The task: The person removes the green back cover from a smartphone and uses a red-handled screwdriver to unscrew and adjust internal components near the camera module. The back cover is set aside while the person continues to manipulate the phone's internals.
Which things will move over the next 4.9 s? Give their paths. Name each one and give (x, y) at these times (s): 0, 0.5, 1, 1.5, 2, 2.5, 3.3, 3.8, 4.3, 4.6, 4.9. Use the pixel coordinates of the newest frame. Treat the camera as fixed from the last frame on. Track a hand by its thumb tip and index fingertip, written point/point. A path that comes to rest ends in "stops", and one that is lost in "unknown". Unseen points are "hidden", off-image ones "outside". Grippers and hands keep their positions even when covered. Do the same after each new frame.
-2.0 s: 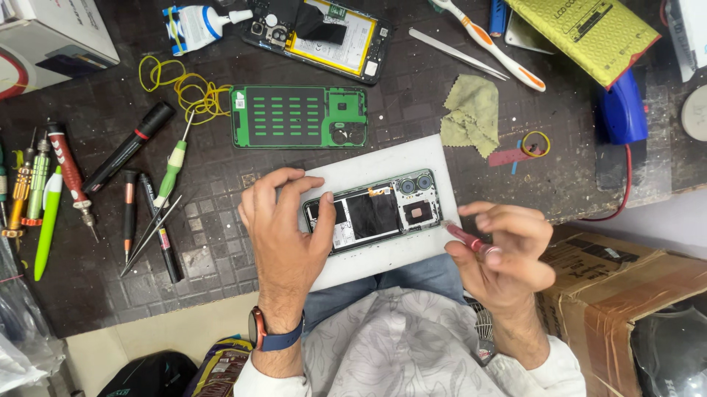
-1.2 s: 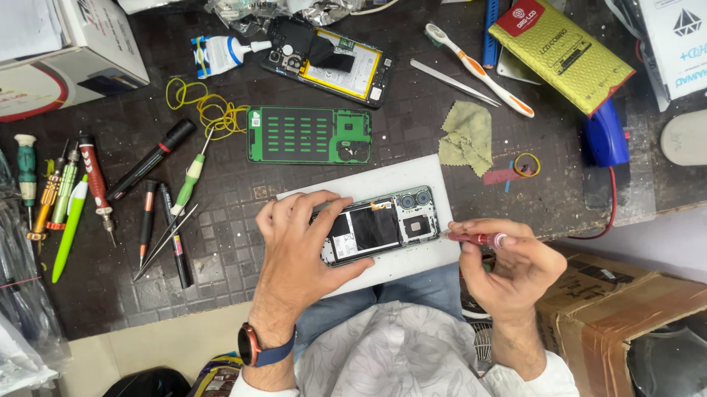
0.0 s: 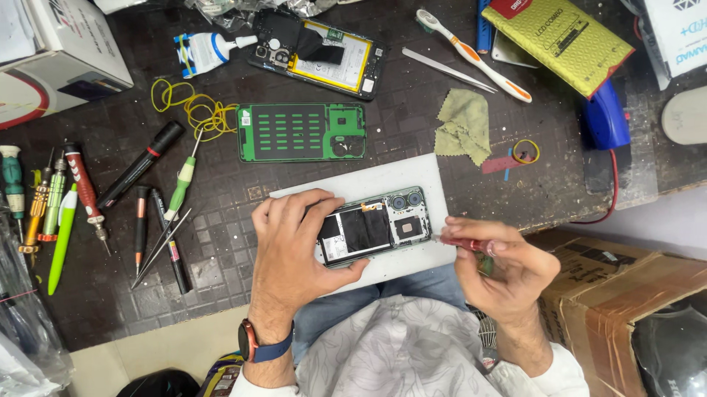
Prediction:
red-handled precision screwdriver: (468, 244) (471, 244) (471, 246) (487, 239) (490, 241) (475, 244) (455, 259) (451, 252) (460, 250) stops
left hand: (363, 261)/(340, 205) (363, 260)/(340, 204) (363, 261)/(340, 203) (367, 263)/(343, 203) (425, 258)/(418, 239) (414, 251)/(410, 238) stops
right hand: (459, 246)/(490, 241) (451, 246)/(503, 243) (458, 245)/(505, 244) (479, 235)/(533, 233) (483, 236)/(543, 237) (465, 242)/(520, 237) (445, 259)/(470, 254) (445, 261)/(481, 255) (455, 254)/(492, 254) (457, 254)/(495, 252) (460, 252)/(505, 249)

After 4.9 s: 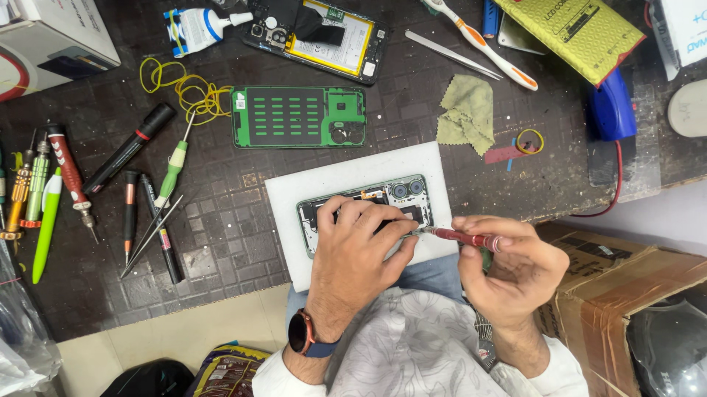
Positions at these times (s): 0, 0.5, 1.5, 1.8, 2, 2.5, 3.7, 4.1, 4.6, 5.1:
red-handled precision screwdriver: (465, 238) (458, 244) (465, 236) (467, 236) (464, 239) (462, 237) (472, 237) (457, 234) (448, 237) (444, 250)
right hand: (462, 243)/(508, 240) (449, 249)/(496, 249) (458, 241)/(511, 240) (464, 237)/(509, 236) (455, 240)/(510, 237) (452, 236)/(501, 241) (464, 236)/(518, 235) (450, 236)/(503, 225) (437, 242)/(486, 237) (430, 245)/(470, 251)

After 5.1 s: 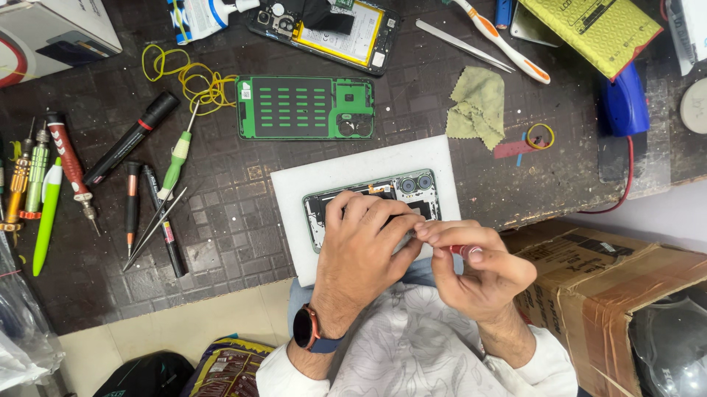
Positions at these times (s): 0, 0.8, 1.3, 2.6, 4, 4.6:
red-handled precision screwdriver: (451, 246) (429, 244) (439, 242) (433, 244) (439, 240) (440, 241)
left hand: (420, 239)/(415, 222) (419, 243)/(413, 209) stops
right hand: (436, 241)/(478, 247) (422, 258)/(448, 253) (430, 250)/(467, 248) (424, 257)/(457, 253) (433, 252)/(475, 247) (436, 249)/(478, 244)

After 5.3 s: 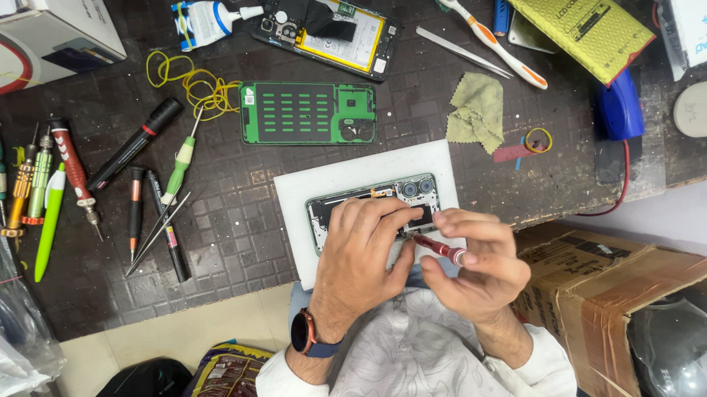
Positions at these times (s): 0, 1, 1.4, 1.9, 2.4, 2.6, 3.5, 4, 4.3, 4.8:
red-handled precision screwdriver: (437, 247) (445, 244) (476, 230) (486, 210) (456, 211) (461, 212) (436, 214) (436, 211) (437, 218) (439, 210)
left hand: (410, 242)/(414, 211) (408, 242)/(414, 211) (412, 240)/(411, 213) (404, 239)/(401, 234) (377, 232)/(366, 225) (338, 170)/(331, 152) (380, 195)/(374, 175) stops
right hand: (429, 254)/(474, 253) (429, 248)/(481, 247) (465, 228)/(524, 226) (479, 212)/(541, 202) (445, 211)/(496, 209) (449, 210)/(500, 210) (432, 219)/(468, 208) (425, 224)/(464, 213) (421, 229)/(465, 217) (429, 217)/(471, 205)

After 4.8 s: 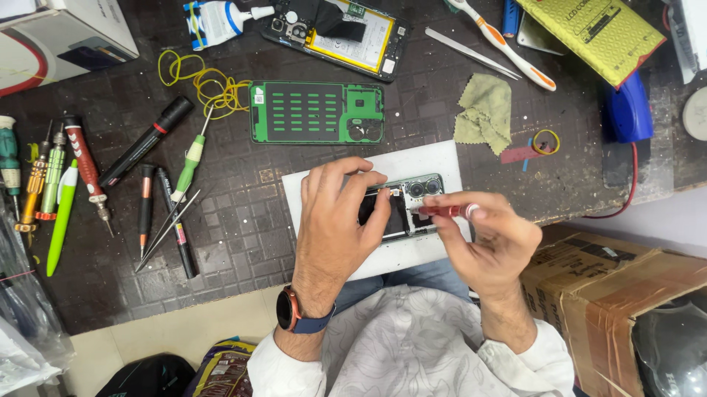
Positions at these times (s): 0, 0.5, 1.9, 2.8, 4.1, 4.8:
red-handled precision screwdriver: (446, 211) (442, 220) (442, 214) (450, 208) (445, 190) (436, 190)
left hand: (385, 195)/(379, 179) (395, 209)/(389, 168) (395, 210)/(390, 173) (395, 210)/(392, 174) (400, 215)/(395, 195) (400, 215)/(395, 195)
right hand: (435, 218)/(478, 206) (430, 231)/(473, 218) (436, 221)/(477, 211) (446, 211)/(491, 198) (442, 192)/(491, 191) (424, 195)/(458, 184)

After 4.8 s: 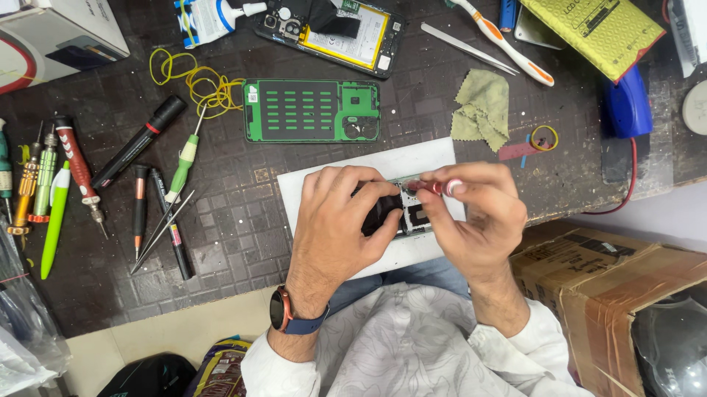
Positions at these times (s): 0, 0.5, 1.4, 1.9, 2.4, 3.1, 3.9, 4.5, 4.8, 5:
left hand: (397, 214)/(392, 193) (398, 215)/(392, 189) (411, 250)/(397, 184) (412, 251)/(393, 182) (406, 262)/(388, 189) (396, 256)/(371, 192) stops
right hand: (421, 193)/(455, 181) (431, 188)/(468, 176) (425, 196)/(470, 194) (429, 202)/(464, 188) (430, 204)/(467, 191) (430, 197)/(473, 183) (429, 190)/(477, 176) (419, 198)/(467, 184) stops

